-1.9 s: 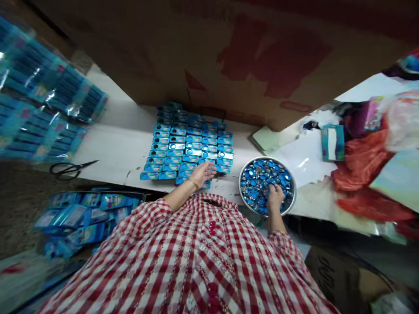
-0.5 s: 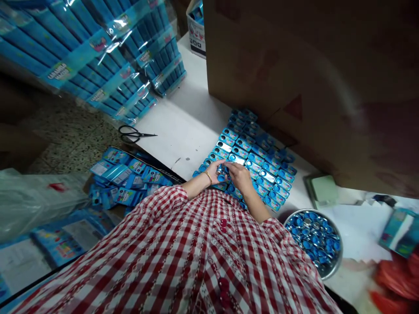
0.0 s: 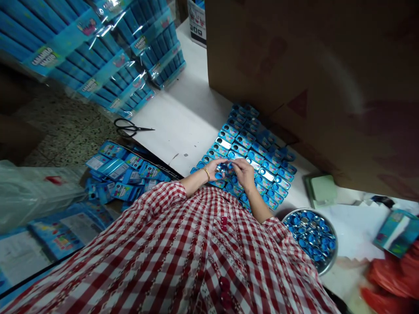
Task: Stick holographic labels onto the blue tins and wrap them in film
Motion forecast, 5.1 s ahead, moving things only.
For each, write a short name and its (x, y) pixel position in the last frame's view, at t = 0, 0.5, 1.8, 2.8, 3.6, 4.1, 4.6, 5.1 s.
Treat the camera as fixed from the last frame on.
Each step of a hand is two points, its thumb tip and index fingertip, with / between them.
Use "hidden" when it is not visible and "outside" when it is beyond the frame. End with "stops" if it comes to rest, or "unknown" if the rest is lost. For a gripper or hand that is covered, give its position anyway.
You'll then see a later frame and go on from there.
handful of shiny blue caps: (225, 170) (215, 163) (215, 153) (219, 150) stops
left hand: (228, 160)/(229, 162) (218, 153)/(223, 155) (214, 142)/(220, 143) (218, 141)/(223, 142) (225, 144)/(227, 144) (222, 141)/(226, 141) stops
right hand: (233, 163)/(229, 161) (236, 146)/(238, 141) (239, 138)/(242, 136) (229, 144)/(227, 146) (245, 133)/(245, 131) (231, 137)/(229, 134) (252, 128)/(252, 126) (247, 126)/(251, 124)

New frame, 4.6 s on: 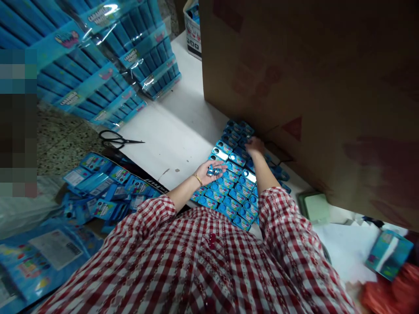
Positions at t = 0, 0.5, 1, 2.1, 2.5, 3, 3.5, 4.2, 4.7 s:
handful of shiny blue caps: (213, 171) (214, 169) (210, 167) (214, 165) (204, 166) (204, 165) (199, 164) (205, 168) (199, 165)
left hand: (216, 162)/(223, 163) (217, 160)/(223, 160) (212, 157)/(219, 158) (220, 158)/(221, 158) (210, 157)/(211, 159) (210, 156)/(211, 156) (204, 158)/(207, 156) (211, 158)/(213, 162) (204, 156)/(206, 155)
right hand: (246, 146)/(247, 143) (241, 143)/(246, 141) (240, 141)/(237, 136) (249, 138)/(246, 136) (243, 134)/(247, 136) (217, 152)/(214, 148) (211, 149)/(211, 144) (212, 162)/(210, 163) (220, 145)/(223, 139)

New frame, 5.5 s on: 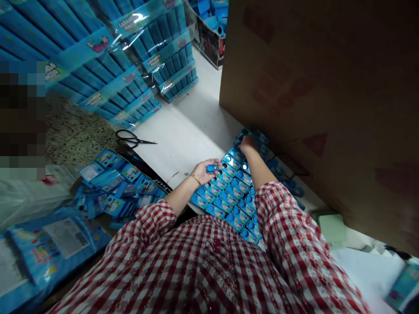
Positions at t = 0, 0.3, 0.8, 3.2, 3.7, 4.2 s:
left hand: (215, 162)/(218, 160) (208, 150)/(219, 156) (212, 155)/(219, 158) (222, 172)/(217, 170) (218, 175)/(214, 172) (223, 170)/(218, 167)

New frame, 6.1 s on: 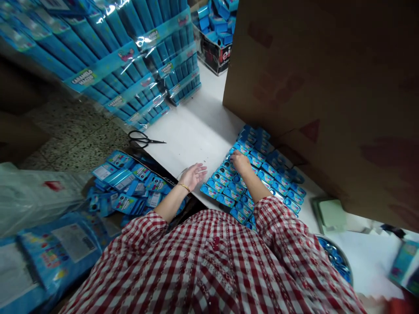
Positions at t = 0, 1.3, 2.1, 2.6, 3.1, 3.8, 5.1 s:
handful of shiny blue caps: hidden hidden hidden (332, 280) (256, 222) (197, 188) (193, 187)
left hand: (199, 162)/(202, 165) (238, 185)/(238, 186) (283, 241)/(283, 243) (295, 242)/(298, 253) (255, 206)/(263, 211) (196, 179)/(202, 178) (197, 174)/(199, 180)
right hand: (232, 159)/(231, 160) (305, 259)/(324, 268) (297, 265)/(302, 259) (327, 278)/(326, 265) (265, 228)/(260, 216) (228, 163)/(230, 160) (219, 175)/(222, 167)

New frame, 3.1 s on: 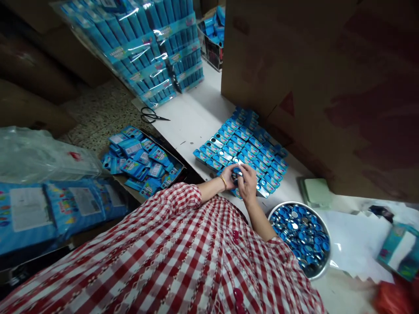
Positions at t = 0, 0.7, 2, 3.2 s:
handful of shiny blue caps: (236, 174) (189, 147) (187, 147) (191, 146)
left hand: (238, 164)/(243, 167) (190, 139)/(194, 138) (191, 137)/(192, 141) (193, 138)/(195, 139)
right hand: (242, 174)/(238, 166) (220, 136)/(222, 135) (211, 145)/(215, 139) (211, 135)/(215, 133)

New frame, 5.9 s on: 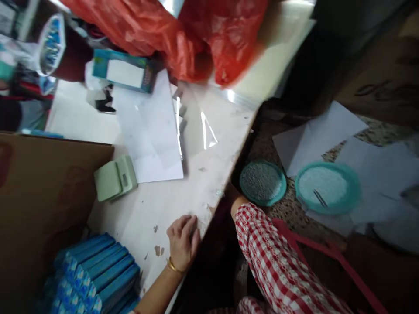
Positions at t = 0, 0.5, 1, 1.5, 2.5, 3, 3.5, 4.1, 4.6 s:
holographic label sheets: (172, 6) (172, 6) outside (180, 216) (172, 217) (176, 208) (169, 212) (167, 214) (71, 282)
left hand: (194, 231)/(195, 216) (195, 229)/(198, 216) (196, 228)/(198, 214) (137, 239)/(164, 232) (149, 254)/(148, 247) (149, 236)/(148, 232) (145, 235)/(149, 229) (131, 230)/(133, 230) outside/(26, 306)

